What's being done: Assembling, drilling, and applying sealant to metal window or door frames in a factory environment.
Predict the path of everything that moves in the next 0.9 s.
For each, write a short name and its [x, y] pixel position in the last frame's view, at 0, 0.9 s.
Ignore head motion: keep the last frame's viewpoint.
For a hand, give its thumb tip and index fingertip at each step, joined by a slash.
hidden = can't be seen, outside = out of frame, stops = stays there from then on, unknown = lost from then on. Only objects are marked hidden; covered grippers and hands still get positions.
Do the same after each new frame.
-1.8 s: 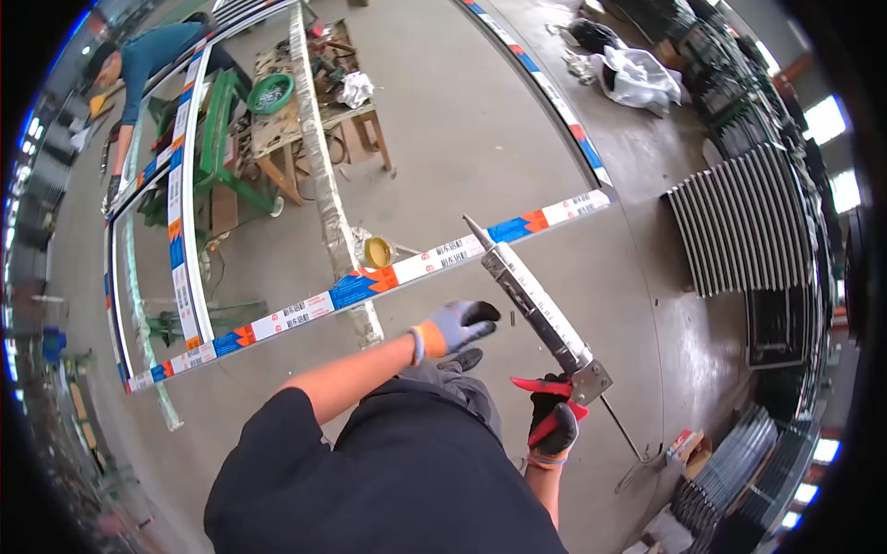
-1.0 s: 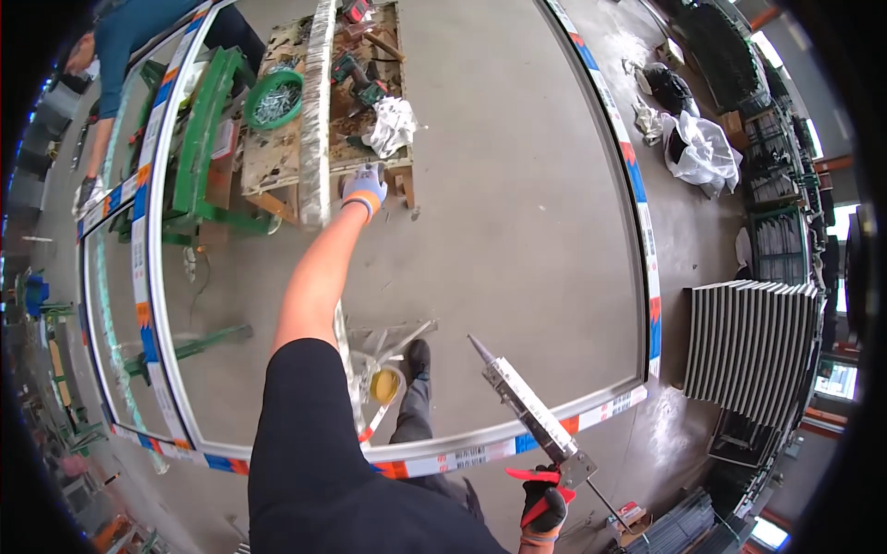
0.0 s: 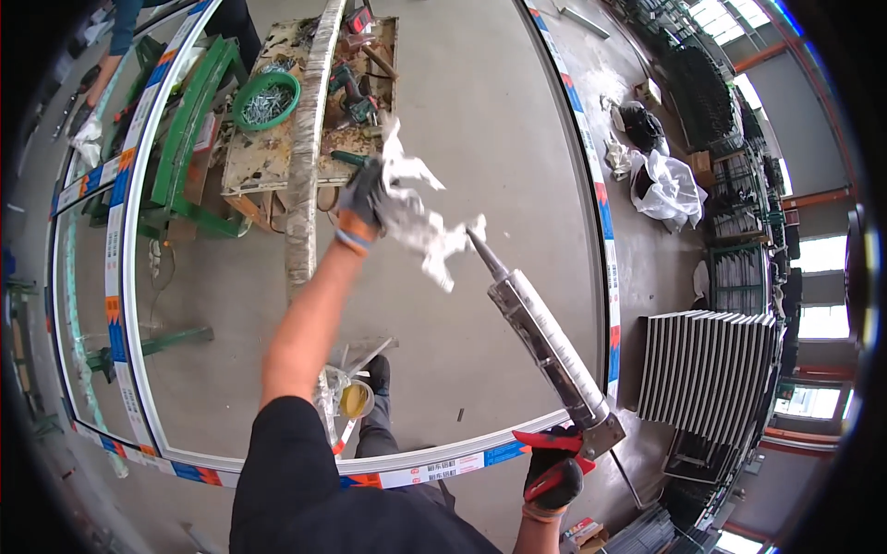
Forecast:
caulking gun with red handle: [557, 360] [520, 395]
white cloth rag: [413, 215] [417, 287]
left hand: [375, 167]/[386, 156] [403, 224]/[405, 248]
right hand: [573, 464]/[574, 424] [555, 482]/[551, 446]

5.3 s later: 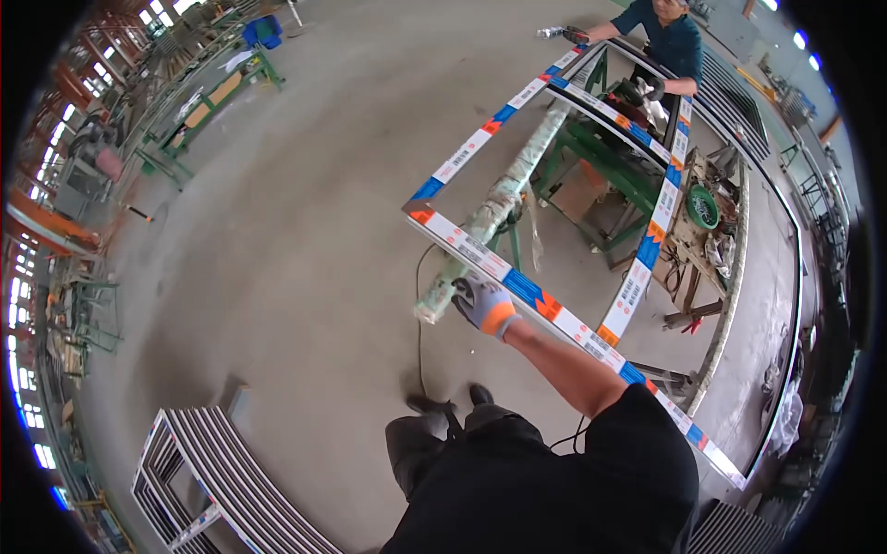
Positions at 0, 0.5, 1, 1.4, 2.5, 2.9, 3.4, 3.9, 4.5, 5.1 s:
left hand: [342, 502]/[350, 507] [229, 324]/[235, 332] [268, 167]/[268, 171] [287, 154]/[282, 161] [424, 38]/[422, 40] [490, 29]/[489, 31] [507, 28]/[505, 31] [565, 25]/[566, 26] [601, 35]/[605, 37] [600, 38]/[605, 40]
right hand: [461, 299]/[464, 287] [422, 193]/[429, 187] [436, 113]/[448, 108] [457, 92]/[470, 90] [539, 71]/[539, 79] [541, 78]/[541, 84] [548, 78]/[543, 83] [550, 83]/[547, 90] [604, 56]/[609, 60] [629, 90]/[632, 95]

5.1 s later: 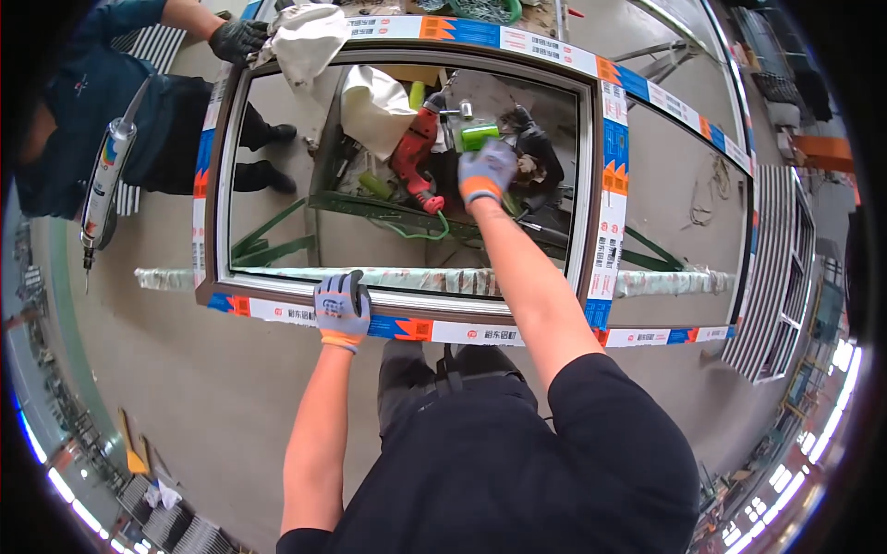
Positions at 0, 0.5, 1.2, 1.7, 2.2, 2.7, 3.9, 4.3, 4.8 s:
black corded electric drill: [538, 157] [550, 154] [522, 233] [405, 418] [470, 457] [449, 410] [449, 393] stops
left hand: [364, 289]/[360, 272] [354, 295]/[352, 277] [374, 303]/[375, 288] [375, 436]/[414, 413] [488, 483]/[492, 460] [561, 367]/[574, 373] [562, 355]/[568, 360] stops
right hand: [474, 155]/[496, 148] [510, 204]/[517, 194] [496, 299]/[503, 305] [413, 499]/[441, 476] [472, 507]/[485, 474] [452, 454]/[472, 426] [455, 432]/[480, 403] stops

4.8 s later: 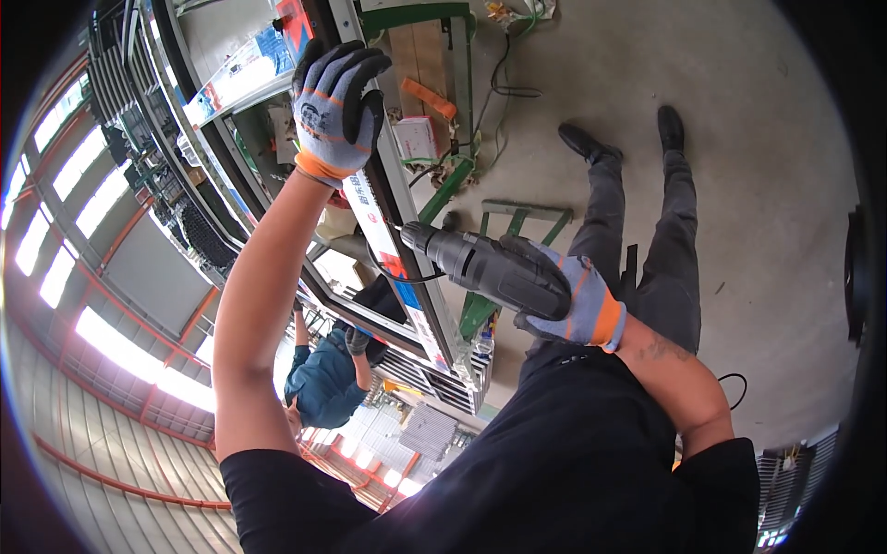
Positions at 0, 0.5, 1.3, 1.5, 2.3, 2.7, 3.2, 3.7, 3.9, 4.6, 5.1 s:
black corded electric drill: [499, 270] [504, 264] [487, 251] [484, 243] [482, 240] [482, 239] [479, 239] [471, 240] stops
left hand: [366, 91]/[387, 55] [371, 89]/[389, 54] [359, 121]/[387, 84] [357, 121]/[383, 85] [358, 125]/[387, 87] [358, 123]/[388, 87] [359, 121]/[388, 84] [359, 126]/[386, 91] [360, 121]/[387, 85] [361, 121]/[387, 86] [357, 123]/[380, 92]
right hand: [526, 319]/[511, 241] [529, 315]/[514, 237] [520, 293]/[501, 238] [515, 286]/[496, 236] [517, 276]/[497, 235] [518, 275]/[500, 228] [518, 275]/[500, 223] [511, 292]/[490, 227] [515, 291]/[496, 228] [516, 278]/[493, 222] [523, 295]/[496, 237]

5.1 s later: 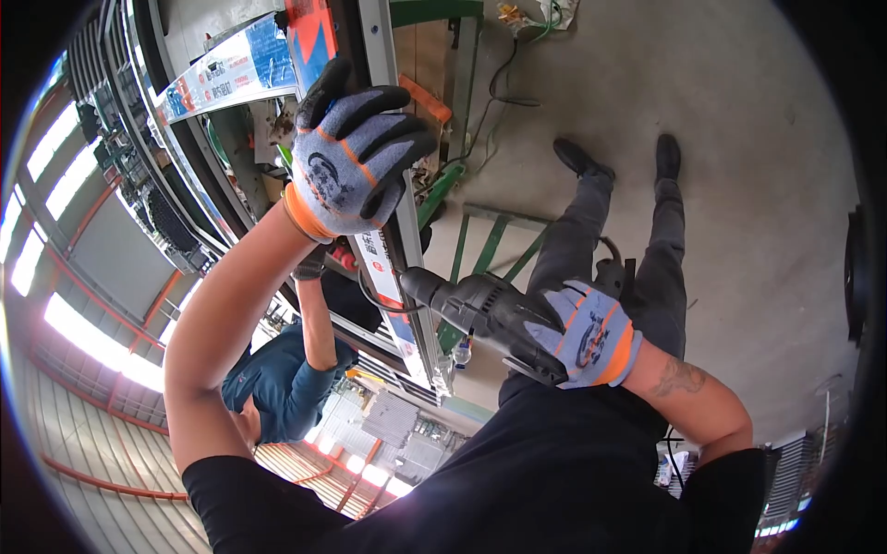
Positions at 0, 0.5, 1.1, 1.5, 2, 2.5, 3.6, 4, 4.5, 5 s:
black corded electric drill: [492, 314] [494, 311] [625, 408] [539, 419] [498, 406] [488, 403] [477, 394] stops
left hand: [385, 175]/[424, 142] [388, 179]/[416, 151] [404, 191]/[450, 141] [427, 376]/[413, 377] [427, 361]/[418, 358] [427, 354]/[425, 345] [424, 347]/[416, 338] [417, 338]/[418, 336] [411, 330]/[415, 327] [411, 332]/[416, 330]
right hand: [544, 371]/[526, 315] [560, 377]/[530, 320] [652, 434]/[656, 418] [558, 429]/[551, 422] [514, 415]/[507, 407] [504, 412]/[497, 403] [493, 403]/[488, 393] [500, 409]/[489, 393] [498, 404]/[489, 395] [495, 404]/[488, 394]

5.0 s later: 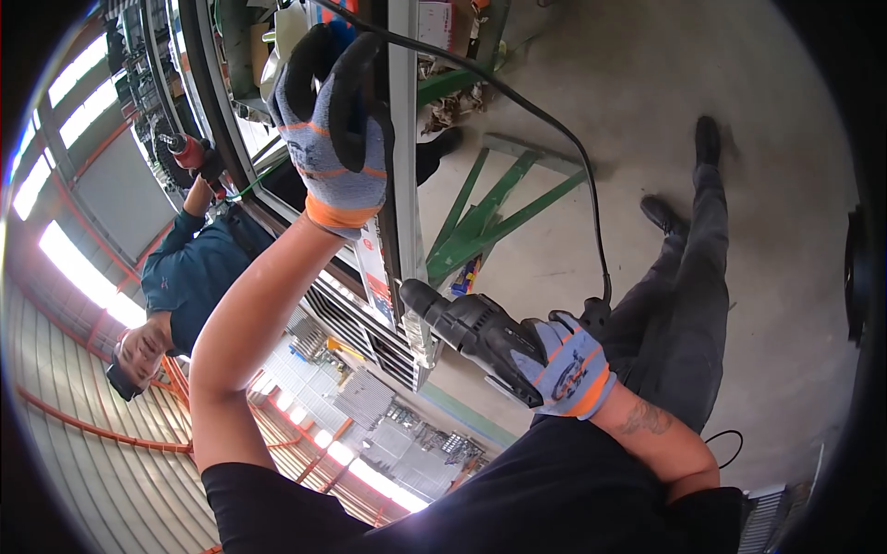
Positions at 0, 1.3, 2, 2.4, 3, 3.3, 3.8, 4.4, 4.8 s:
black corded electric drill: [481, 334] [488, 325] [481, 347] [503, 360] [569, 288] [573, 194] [569, 199] [564, 207] [528, 332]
left hand: [366, 98]/[376, 46] [347, 150]/[343, 86] [348, 154]/[342, 95] [370, 173]/[334, 106] [349, 147]/[291, 113] [360, 175]/[321, 151] [352, 140]/[349, 141] [365, 166]/[342, 141] [370, 188]/[316, 157]
right hand: [526, 373]/[514, 349] [528, 364]/[517, 331] [508, 374]/[500, 345] [528, 387]/[521, 361] [593, 337]/[594, 286] [575, 221]/[577, 167] [572, 177]/[571, 138] [557, 219]/[556, 177] [551, 364]/[541, 332]

